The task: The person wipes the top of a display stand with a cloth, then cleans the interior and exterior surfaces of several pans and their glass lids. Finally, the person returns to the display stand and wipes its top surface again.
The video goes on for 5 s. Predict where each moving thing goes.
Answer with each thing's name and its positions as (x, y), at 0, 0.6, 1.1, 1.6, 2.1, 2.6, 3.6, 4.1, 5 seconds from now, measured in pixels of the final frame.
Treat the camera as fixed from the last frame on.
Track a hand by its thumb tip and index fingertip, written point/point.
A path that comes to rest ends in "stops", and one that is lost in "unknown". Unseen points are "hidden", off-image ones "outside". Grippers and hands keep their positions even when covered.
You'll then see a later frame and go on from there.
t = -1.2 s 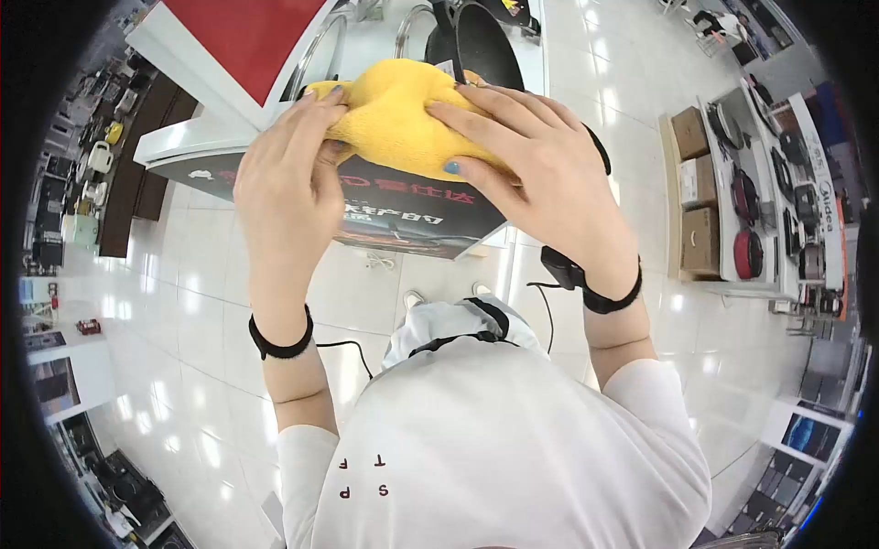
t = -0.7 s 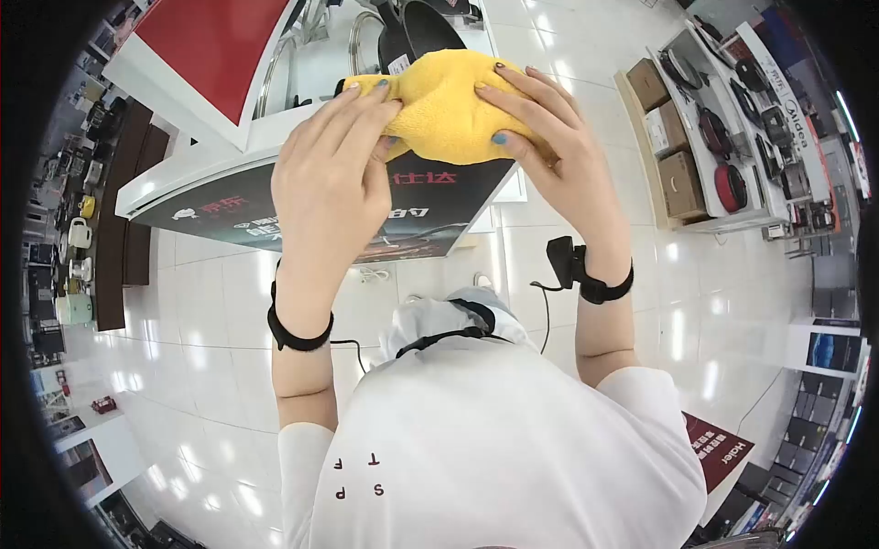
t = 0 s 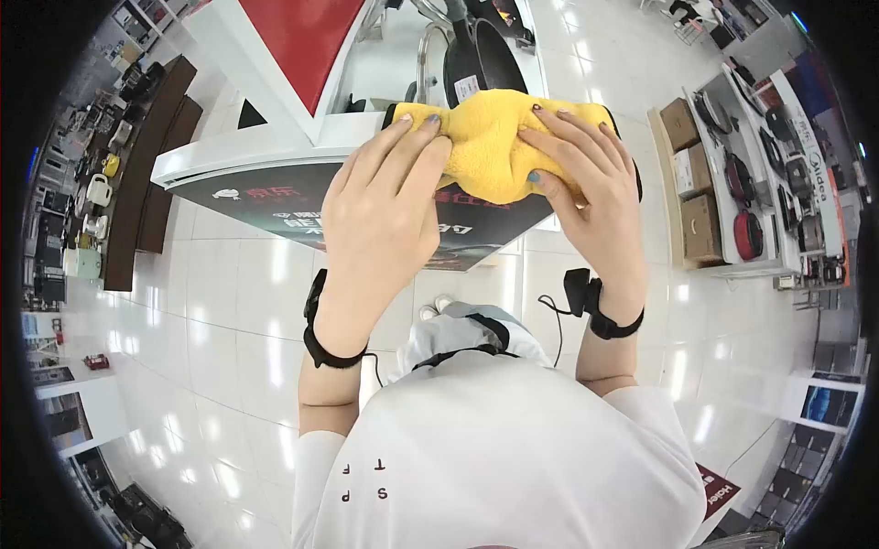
yellow cloth with black trim: (497, 144) (481, 145) (181, 220) (201, 154) (173, 163) (172, 156) (200, 173) (249, 187) (252, 180)
left hand: (417, 182)/(438, 142) (416, 196)/(434, 158) (152, 227)/(146, 218) (178, 173)/(178, 150) (157, 183)/(152, 164) (156, 176)/(156, 160) (199, 156)/(200, 157) (243, 172)/(250, 171) (242, 170)/(251, 163)
right hand: (543, 169)/(536, 134) (511, 161)/(502, 138) (213, 245)/(184, 240) (231, 166)/(220, 129) (194, 179)/(186, 145) (177, 157)/(205, 143) (197, 196)/(199, 190) (238, 202)/(247, 195) (243, 189)/(255, 178)

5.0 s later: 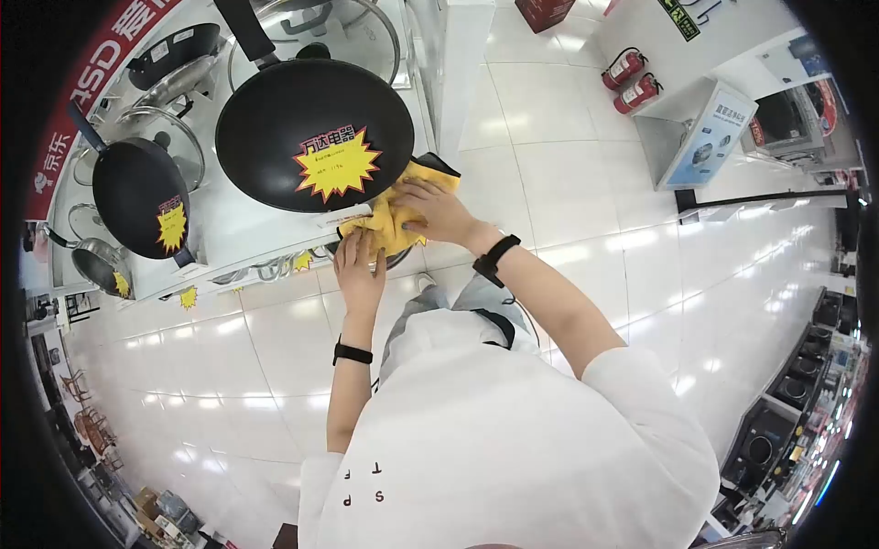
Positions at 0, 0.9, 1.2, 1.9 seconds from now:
right hand: (407, 229)/(391, 201) (416, 229)/(398, 203) (407, 205)/(396, 176) (420, 230)/(405, 206)

